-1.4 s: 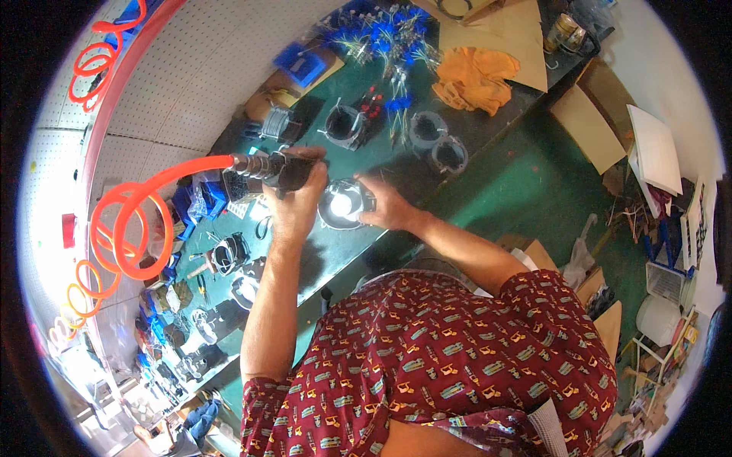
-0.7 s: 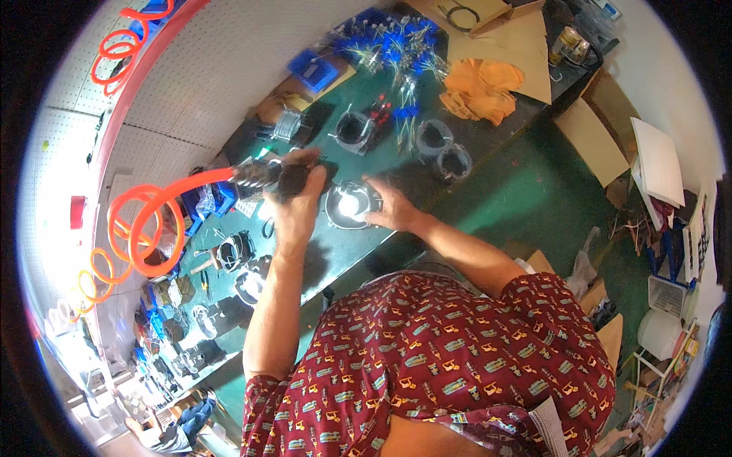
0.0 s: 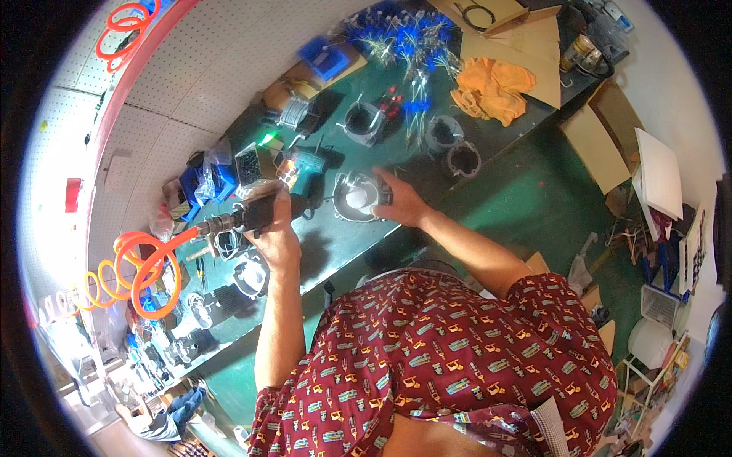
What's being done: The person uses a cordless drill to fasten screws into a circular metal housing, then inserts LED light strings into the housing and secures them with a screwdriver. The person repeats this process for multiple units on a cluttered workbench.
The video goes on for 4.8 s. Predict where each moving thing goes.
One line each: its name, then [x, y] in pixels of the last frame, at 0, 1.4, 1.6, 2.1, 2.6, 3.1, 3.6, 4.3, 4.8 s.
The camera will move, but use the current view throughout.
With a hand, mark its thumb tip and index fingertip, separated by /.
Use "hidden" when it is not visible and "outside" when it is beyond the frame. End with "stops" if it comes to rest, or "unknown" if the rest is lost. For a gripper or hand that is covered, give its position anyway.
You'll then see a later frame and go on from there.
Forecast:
pneumatic screwdriver with orange hose: [254, 214] [229, 272] [244, 287] [259, 270] [209, 217] [247, 212] [230, 208] [220, 213] [220, 213]
finned round metal housing: [359, 197] [369, 184] [323, 154] [363, 182] [406, 176] [414, 188] [414, 184] [369, 199] [360, 190]
left hand: [284, 195]/[275, 185] [259, 247]/[246, 239] [267, 270]/[253, 265] [279, 261]/[266, 254] [215, 202]/[219, 203] [237, 203]/[242, 209] [218, 205]/[217, 202] [297, 304]/[295, 299] [349, 203]/[332, 186]
right hand: [376, 211]/[376, 169] [373, 184]/[376, 155] [326, 154]/[323, 120] [359, 175]/[368, 152] [413, 187]/[420, 158] [420, 207]/[430, 171] [422, 201]/[431, 165] [380, 198]/[385, 167] [405, 130]/[422, 108]

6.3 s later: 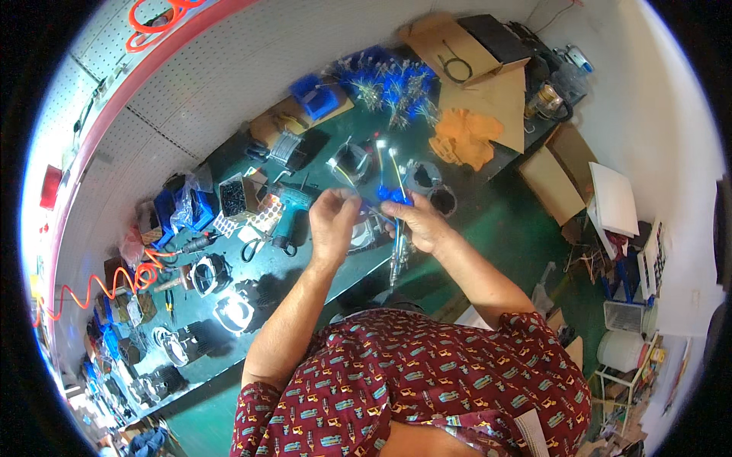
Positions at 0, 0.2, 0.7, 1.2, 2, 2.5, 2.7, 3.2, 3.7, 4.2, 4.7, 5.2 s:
bunch of wires with blue tags: [396, 199] [381, 223] [369, 233] [403, 216] [373, 196] stops
sensor wire with blue tag: hidden hidden [353, 269] [306, 239] [317, 257] [320, 256] [321, 256] [321, 258] [318, 259] [308, 278] [311, 278] [321, 258]
left hand: [359, 199]/[356, 198] [352, 225]/[351, 212] [333, 280]/[333, 273] [305, 246]/[304, 247] [315, 260]/[315, 264] [318, 258]/[321, 263] [323, 253]/[326, 259] [321, 258]/[325, 264] [324, 254]/[325, 261] [321, 251]/[323, 257] [326, 248]/[328, 254] [327, 254]/[329, 260]
right hand: [382, 207]/[383, 198] [369, 229]/[371, 218] [370, 235]/[372, 226] [394, 211]/[406, 214] [372, 218]/[372, 197] [369, 218]/[367, 198] stops

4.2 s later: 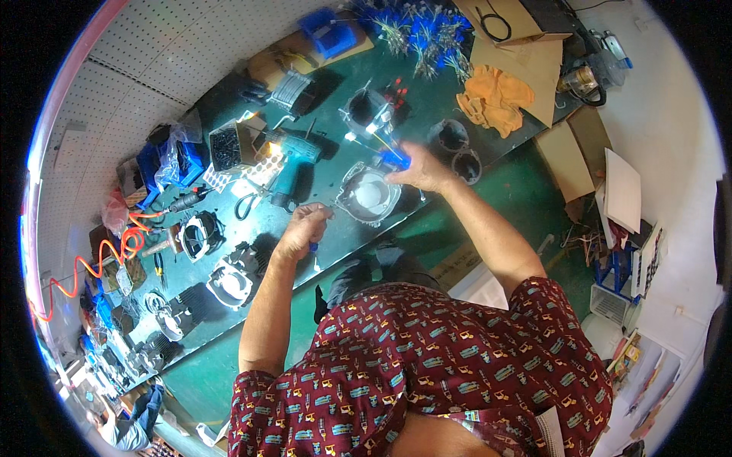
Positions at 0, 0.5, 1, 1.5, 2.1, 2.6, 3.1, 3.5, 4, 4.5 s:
sensor wire with blue tag: [313, 243] [316, 242] [328, 220] [318, 231] [323, 252] [315, 252] [326, 213] [324, 220] [316, 242] [323, 211]

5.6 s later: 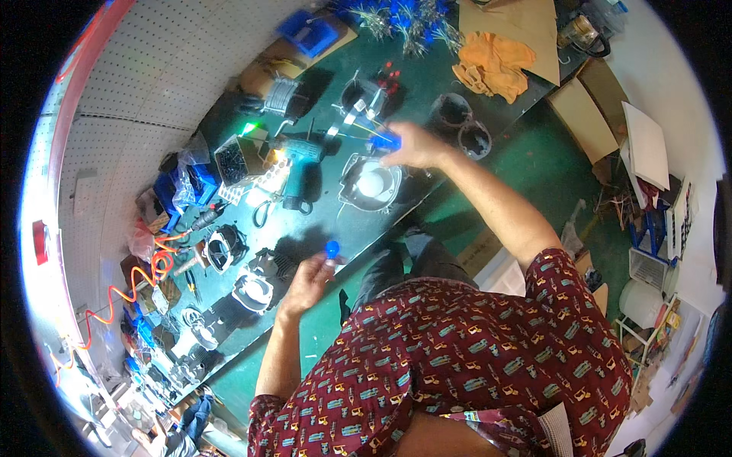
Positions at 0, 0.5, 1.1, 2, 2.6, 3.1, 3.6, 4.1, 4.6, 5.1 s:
bunch of wires with blue tags: [385, 141] [381, 143] [378, 143] [390, 119] [373, 194] [291, 280] [287, 249] [274, 241] [272, 245] [271, 248]
sensor wire with blue tag: [332, 248] [369, 246] [299, 208] [315, 239] stops
sensor wire with blue tag: hidden hidden hidden hidden hidden [286, 295] [250, 292] [262, 293] [278, 325] [282, 325]
left hand: [339, 263]/[344, 262] [353, 257]/[355, 252] [301, 221]/[306, 227] [322, 255]/[296, 228] [344, 220]/[346, 199] [288, 306]/[284, 302] [249, 299]/[248, 295] [259, 294]/[264, 295] [269, 297]/[274, 300] [268, 294]/[275, 298]
right hand: [382, 165]/[377, 143] [379, 168]/[374, 142] [375, 169]/[372, 143] [384, 129]/[385, 125] [352, 190]/[351, 195] [295, 298]/[291, 289] [273, 265]/[286, 245] [273, 253]/[275, 237] [272, 256]/[272, 238] [270, 259]/[272, 242]

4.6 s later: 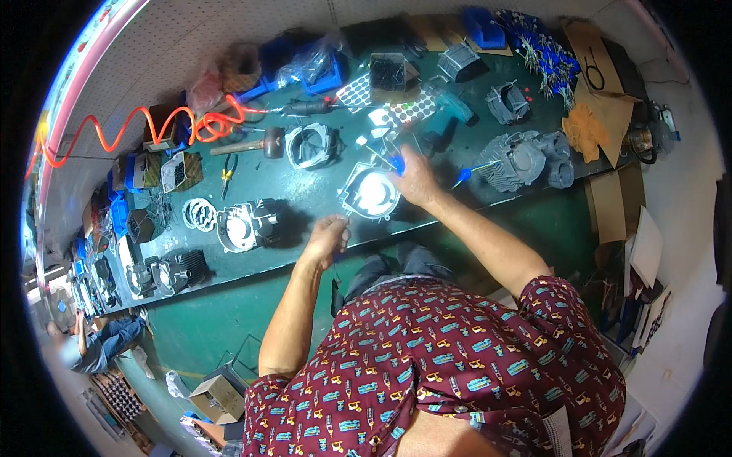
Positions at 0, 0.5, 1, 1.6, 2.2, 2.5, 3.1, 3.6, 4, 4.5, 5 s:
bunch of wires with blue tags: [396, 163] [396, 165] [394, 163] [390, 162] [391, 161] [392, 161] [395, 157] [389, 158] [384, 156] stops
sensor wire with blue tag: [337, 254] [343, 255] [339, 222] [341, 236] [332, 249] [355, 253] [341, 228] [308, 217] [325, 234] [347, 256] [331, 267]
left hand: [345, 218]/[348, 224] [345, 215]/[351, 222] [348, 217]/[345, 223] [350, 215]/[352, 218] [333, 260]/[322, 248] [341, 263]/[345, 268] [344, 240]/[350, 245] [314, 231]/[319, 234] [315, 247]/[317, 247] [340, 272]/[334, 264] [360, 239]/[357, 220]
right hand: [388, 174]/[399, 158] [388, 175]/[400, 161] [389, 173]/[398, 157] [385, 172]/[394, 154] [386, 172]/[395, 154] [387, 172]/[396, 155] [389, 168]/[397, 146] [384, 170]/[393, 153] [380, 167]/[386, 149] [377, 163]/[386, 144] [379, 127]/[364, 134]

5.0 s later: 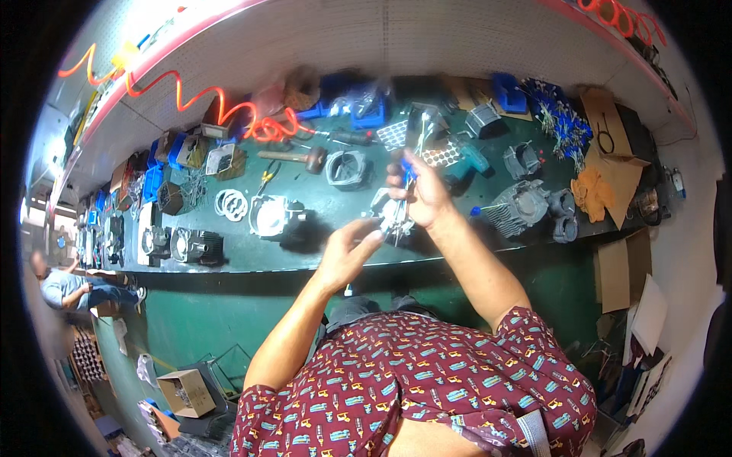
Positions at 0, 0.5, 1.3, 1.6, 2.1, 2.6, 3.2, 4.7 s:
bunch of wires with blue tags: [408, 175] [313, 206] [321, 215] [312, 201] stops
sensor wire with blue tag: [348, 258] [330, 242] stops
sensor wire with blue tag: hidden [285, 217] [253, 218] [259, 241] [265, 243] [248, 261] [261, 268] [240, 247]
left hand: [378, 239]/[378, 227] [261, 225]/[266, 215] [249, 221]/[250, 224] [256, 244]/[254, 250] [265, 243]/[269, 244] [265, 235]/[270, 241] [274, 239]/[274, 244] [269, 237]/[264, 238]
right hand: [409, 151]/[397, 156] [308, 185]/[309, 185] [303, 219]/[327, 210] [298, 208]/[315, 193] stops

